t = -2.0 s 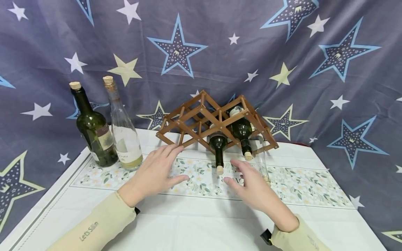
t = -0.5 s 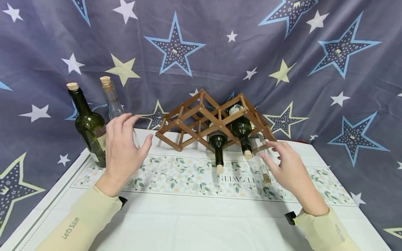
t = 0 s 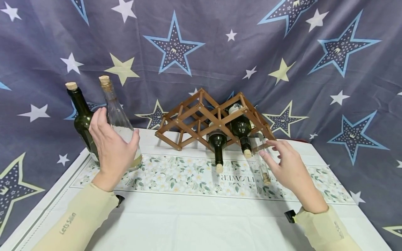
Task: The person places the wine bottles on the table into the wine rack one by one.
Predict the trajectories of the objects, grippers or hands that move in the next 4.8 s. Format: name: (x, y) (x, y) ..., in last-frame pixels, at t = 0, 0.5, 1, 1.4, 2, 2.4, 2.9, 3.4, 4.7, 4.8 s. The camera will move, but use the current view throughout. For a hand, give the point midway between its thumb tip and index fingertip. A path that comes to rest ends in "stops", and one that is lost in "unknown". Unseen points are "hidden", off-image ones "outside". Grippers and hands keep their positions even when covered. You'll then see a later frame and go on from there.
clear glass wine bottle: (121, 127) (122, 127) (123, 127) (126, 127) (133, 127) (139, 127) (153, 128) (166, 128) (179, 135) (179, 136)
left hand: (118, 119) (117, 122) (119, 124) (122, 124) (129, 123) (133, 123) (145, 124) (154, 123) (167, 129) (168, 130)
right hand: (256, 147) (255, 147) (254, 147) (255, 146) (253, 145) (248, 146) (235, 146) (221, 149) (204, 153) (203, 153)

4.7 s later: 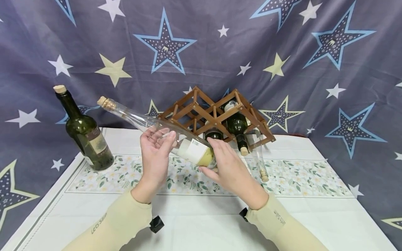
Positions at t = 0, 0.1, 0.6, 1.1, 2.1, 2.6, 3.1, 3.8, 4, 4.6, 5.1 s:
clear glass wine bottle: (166, 135) (167, 136) (170, 137) (173, 136) (187, 130) (186, 136) (187, 143) (187, 143) (187, 143) (187, 143) (182, 145)
left hand: (160, 129) (161, 130) (165, 132) (165, 131) (172, 138) (174, 135) (175, 142) (175, 144) (175, 145) (174, 146) (169, 148)
right hand: (199, 153) (198, 153) (198, 153) (201, 149) (218, 140) (218, 142) (216, 145) (220, 140) (221, 138) (226, 135) (231, 135)

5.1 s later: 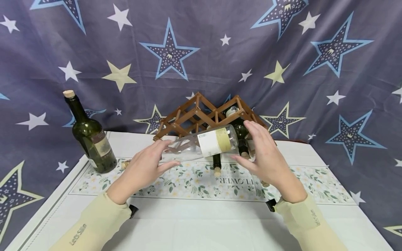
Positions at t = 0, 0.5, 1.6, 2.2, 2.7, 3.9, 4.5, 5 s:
clear glass wine bottle: (185, 149) (179, 152) (175, 151) (175, 150) (177, 151) (183, 155) (186, 154) (188, 152)
left hand: (172, 151) (165, 157) (160, 160) (160, 162) (162, 163) (174, 170) (176, 166) (176, 168)
right hand: (233, 139) (242, 143) (262, 153) (264, 154) unknown

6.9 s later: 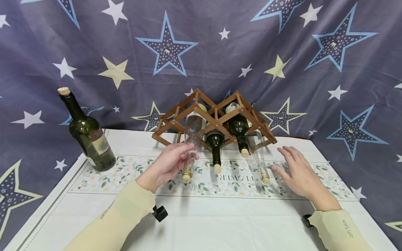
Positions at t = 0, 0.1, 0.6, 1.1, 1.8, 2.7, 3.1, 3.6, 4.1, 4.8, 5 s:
clear glass wine bottle: (194, 132) (194, 131) (195, 127) (196, 125) stops
left hand: (191, 146) (191, 144) (191, 139) (192, 136) (192, 134) (190, 133) (181, 134) (173, 132) (168, 131) (147, 128) (135, 124)
right hand: (270, 156) (269, 156) (269, 156) (269, 156) (269, 156) (269, 156) (268, 156) (266, 152) (262, 147) (259, 143) (259, 143)

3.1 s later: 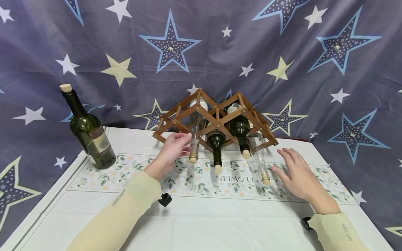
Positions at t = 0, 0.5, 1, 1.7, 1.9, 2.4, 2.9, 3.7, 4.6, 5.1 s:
dark green wine bottle: (87, 131) (87, 131) (87, 131) (87, 131) (87, 131) (87, 131) (88, 129) (88, 130) (92, 129) (95, 125)
left hand: (183, 134) (174, 132) (169, 130) (149, 127) (136, 122) (107, 112) (84, 111) (84, 119) (88, 118) (91, 114)
right hand: (269, 157) (267, 154) (264, 149) (260, 145) stops

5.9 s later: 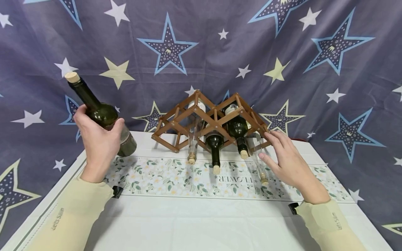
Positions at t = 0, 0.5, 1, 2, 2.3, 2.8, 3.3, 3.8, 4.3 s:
dark green wine bottle: (105, 119) (111, 114) (119, 110) (131, 110) (140, 111) (157, 116) (171, 120) (180, 125) (184, 127)
left hand: (100, 111) (108, 106) (117, 102) (128, 103) (137, 105) (150, 108) (161, 112) (171, 117) (175, 118)
right hand: (257, 143) (253, 140) (250, 138) (237, 137) (234, 138) (226, 139) (218, 138) stops

